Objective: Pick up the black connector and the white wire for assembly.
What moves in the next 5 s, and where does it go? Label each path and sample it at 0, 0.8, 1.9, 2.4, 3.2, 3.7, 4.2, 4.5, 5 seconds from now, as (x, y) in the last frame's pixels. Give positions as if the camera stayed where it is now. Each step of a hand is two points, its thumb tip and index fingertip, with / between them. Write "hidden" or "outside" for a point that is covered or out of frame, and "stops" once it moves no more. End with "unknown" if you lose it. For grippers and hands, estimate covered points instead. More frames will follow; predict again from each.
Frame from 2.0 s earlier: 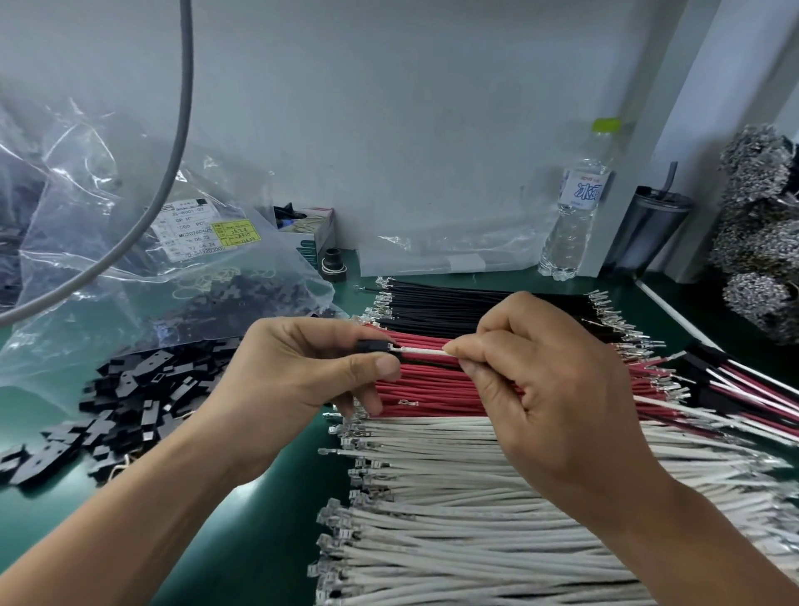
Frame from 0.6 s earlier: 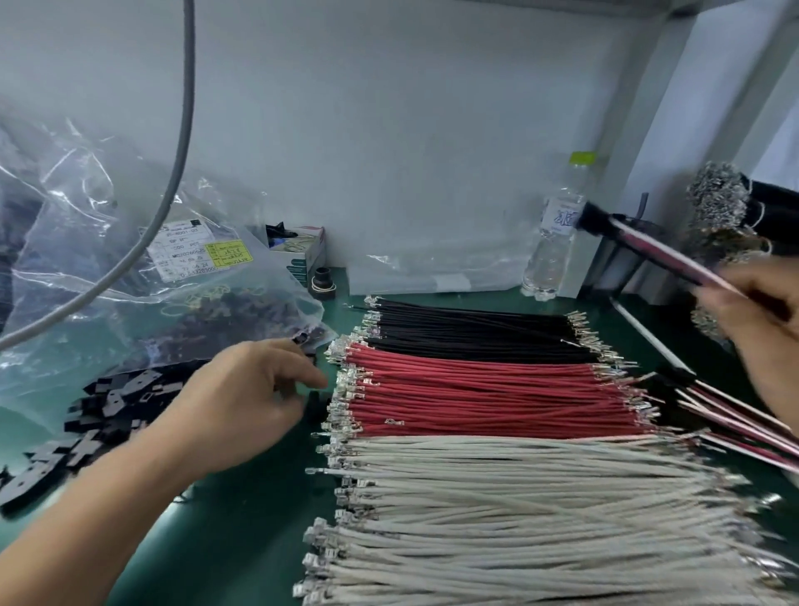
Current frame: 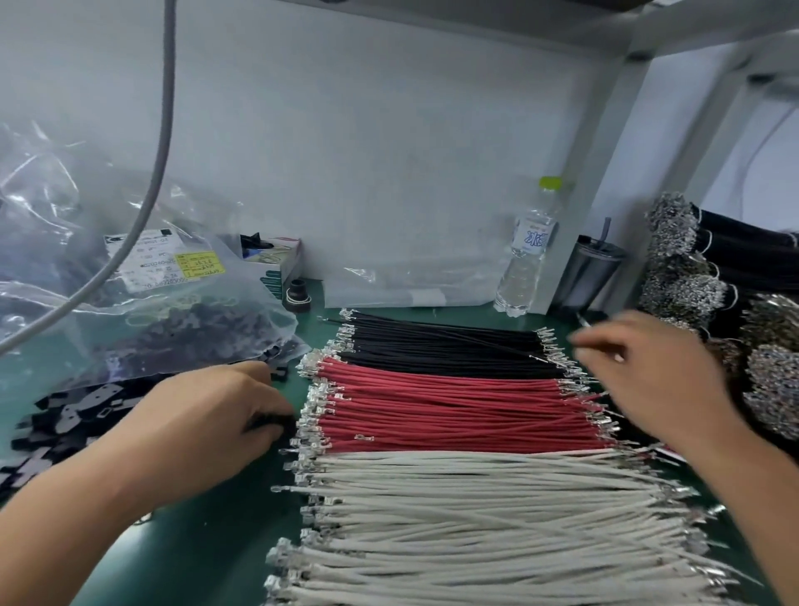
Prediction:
black connector: (272, 422) hidden (362, 399) (359, 399) (355, 406) (363, 406) (333, 371) (331, 368) (360, 386)
black wire: hidden (406, 294) (421, 375) (410, 389) (396, 395) (446, 405) (414, 372) (489, 382) (515, 369)
red wire: hidden hidden hidden hidden hidden hidden hidden (384, 424) (400, 385)
left hand: (290, 429)/(313, 407) (281, 397)/(284, 405) (375, 419)/(379, 384) (377, 425)/(380, 391) (372, 431)/(375, 398) (377, 424)/(381, 395) (344, 383)/(344, 358) (345, 380)/(345, 360) (355, 381)/(369, 385)
right hand: (574, 354)/(566, 345) (439, 291)/(415, 284) (451, 390)/(434, 375) (434, 382)/(428, 378) (414, 391)/(407, 386) (400, 394)/(399, 398) (394, 423)/(404, 421) (394, 418)/(397, 425) (423, 385)/(406, 382)

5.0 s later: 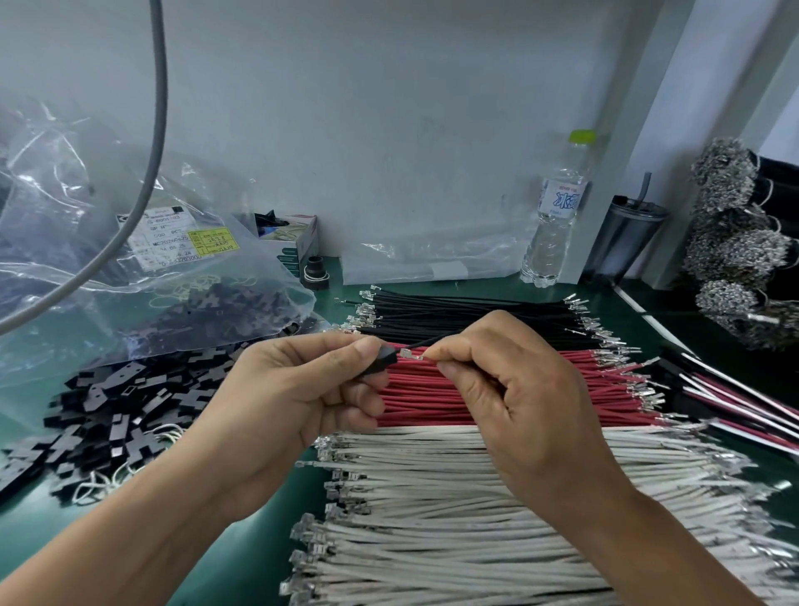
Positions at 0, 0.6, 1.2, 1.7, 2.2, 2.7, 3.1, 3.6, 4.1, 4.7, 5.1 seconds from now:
black connector: (380, 359) (382, 377) (378, 367) (395, 377) (364, 364) (356, 354) (365, 355) (379, 376) (383, 380) (394, 386) hidden
black wire: (549, 335) (543, 312) hidden hidden (487, 387) (427, 368) hidden hidden hidden hidden hidden
red wire: (422, 356) (413, 373) (419, 374) (433, 382) (511, 388) (514, 378) hidden hidden hidden hidden hidden
white wire: hidden hidden hidden hidden hidden (412, 430) (422, 373) (414, 382) (421, 391) (465, 392) hidden
left hand: (373, 353)/(390, 358) (377, 362)/(393, 378) (392, 387)/(397, 353) (403, 394)/(410, 369) (378, 380)/(380, 354) (371, 371)/(373, 341) (374, 379)/(380, 346) (396, 402)/(400, 370) (399, 393)/(407, 381) (393, 383)/(395, 386) unknown
right hand: (447, 355)/(428, 353) (446, 368)/(432, 364) (434, 373)/(434, 373) (444, 379)/(448, 381) (382, 488)/(392, 481) (415, 420)/(412, 427) (440, 377)/(423, 371) (431, 383)/(422, 373) (433, 390)/(435, 399) (438, 395)/(439, 407) unknown

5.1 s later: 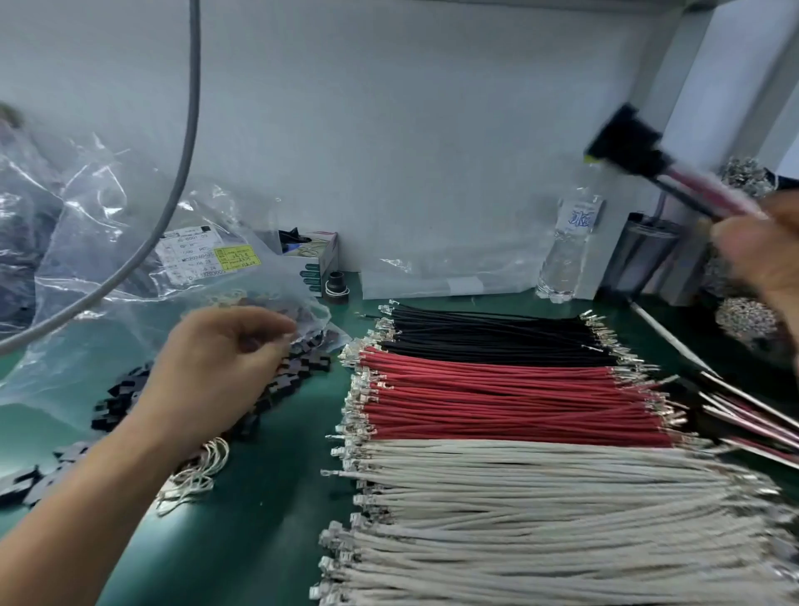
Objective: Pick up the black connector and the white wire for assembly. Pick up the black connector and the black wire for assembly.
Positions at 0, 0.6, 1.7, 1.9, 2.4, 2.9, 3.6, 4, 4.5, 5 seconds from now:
black connector: hidden hidden (339, 365) (342, 369) (339, 350) (382, 381) (394, 399) (389, 393) (371, 367) (352, 352)
black wire: hidden hidden hidden hidden (444, 273) (438, 370) (435, 398) (427, 392) (541, 379) (506, 355)

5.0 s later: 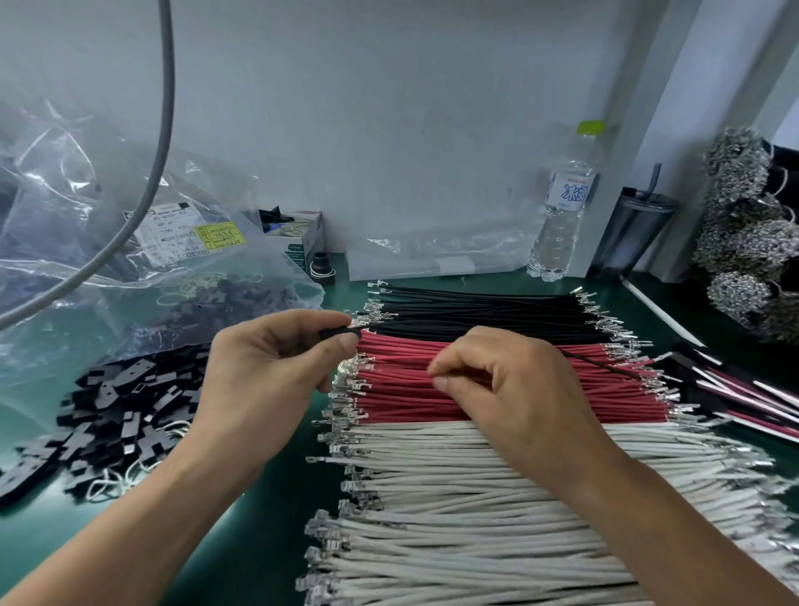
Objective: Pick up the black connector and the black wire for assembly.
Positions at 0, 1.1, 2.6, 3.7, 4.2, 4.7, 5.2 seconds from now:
black connector: (337, 334) (377, 355) (390, 363) (373, 356) (369, 357) (371, 356) (376, 368)
black wire: (499, 332) hidden hidden (490, 380) hidden hidden hidden
red wire: (452, 374) (430, 351) (429, 366) (540, 387) (676, 432) (669, 435) (662, 439)
left hand: (357, 341)/(352, 322) (369, 355)/(384, 352) (404, 387)/(409, 353) (389, 368)/(388, 354) (383, 374)/(384, 357) (384, 371)/(387, 355) (392, 394)/(397, 368)
right hand: (439, 376)/(426, 374) (447, 359)/(442, 357) (445, 359)/(439, 368) (409, 524)/(411, 494) (456, 365)/(449, 374) (461, 362)/(454, 365) (444, 375)/(434, 377)

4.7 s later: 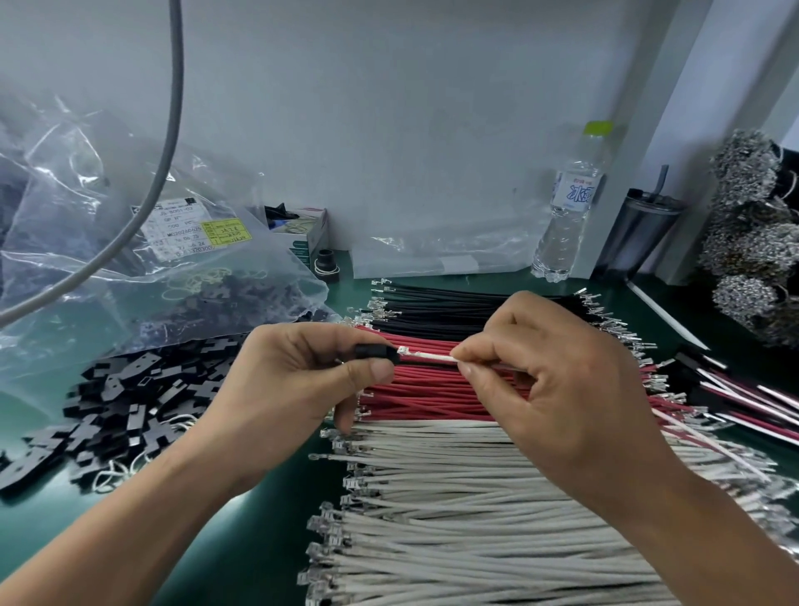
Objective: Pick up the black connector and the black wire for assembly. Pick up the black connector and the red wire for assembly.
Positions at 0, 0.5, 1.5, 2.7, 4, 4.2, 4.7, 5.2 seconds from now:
red wire: (671, 437) (663, 441) (692, 436) hidden hidden hidden hidden hidden
white wire: (437, 357) (425, 370) (427, 359) hidden hidden hidden hidden hidden
black connector: hidden hidden hidden hidden (298, 333) (300, 328) (378, 350) (374, 356)
black wire: hidden hidden hidden hidden hidden (428, 288) (434, 330) (432, 355)
left hand: (387, 369)/(390, 353) (395, 392)/(399, 367) (396, 387)/(404, 360) (250, 400)/(273, 376) (301, 334)/(313, 326) (306, 332)/(319, 315) (391, 371)/(393, 331) (391, 379)/(396, 343)
right hand: (464, 361)/(456, 365) (446, 374)/(436, 375) (446, 354)/(444, 358) (786, 396)/(781, 370) (485, 292)/(468, 312) (477, 280)/(450, 288) (474, 325)/(460, 319) (459, 345)/(445, 343)

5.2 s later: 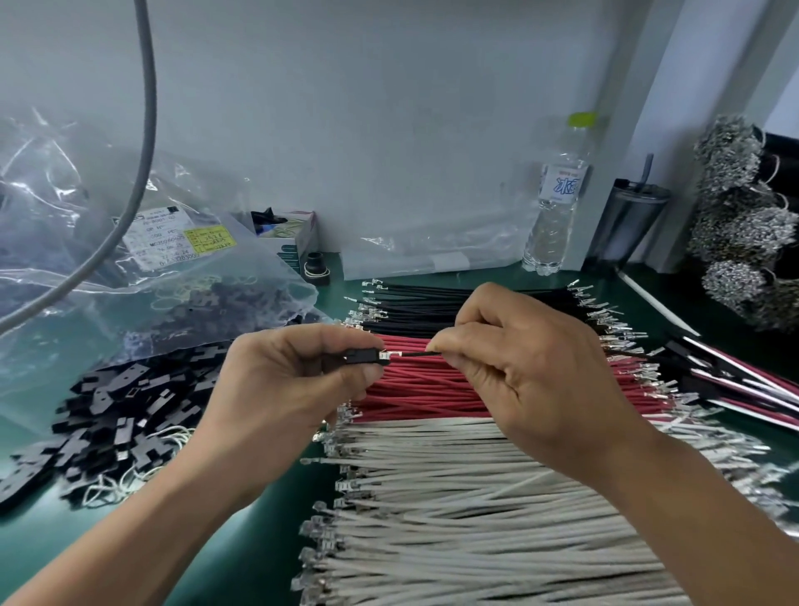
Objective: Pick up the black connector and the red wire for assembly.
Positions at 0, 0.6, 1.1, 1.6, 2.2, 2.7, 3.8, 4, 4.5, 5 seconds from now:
black connector: (360, 357) (380, 362) (383, 357) (374, 371) (361, 337) (328, 322) (358, 351) (356, 352) (356, 356) (351, 363)
black wire: (419, 354) (418, 356) (416, 347) (408, 368) (412, 331) (527, 332) (402, 334) (446, 337) (577, 346) hidden
red wire: hidden hidden hidden hidden hidden (429, 366) (403, 340) (397, 345) (400, 350) (394, 357)
left hand: (378, 380)/(381, 344) (394, 381)/(397, 348) (397, 383)/(401, 350) (390, 387)/(395, 357) (377, 349)/(375, 324) (341, 335)/(340, 312) (354, 347)/(376, 344) (358, 342)/(376, 343) (356, 352)/(380, 351) (363, 356)/(375, 358)
right hand: (446, 343)/(432, 341) (432, 350)/(426, 353) (429, 338)/(433, 347) (417, 358)/(425, 373) (443, 309)/(449, 317) (411, 364)/(401, 366) (437, 336)/(409, 330) (434, 343)/(409, 330) (434, 350)/(405, 343) (445, 357)/(413, 346)

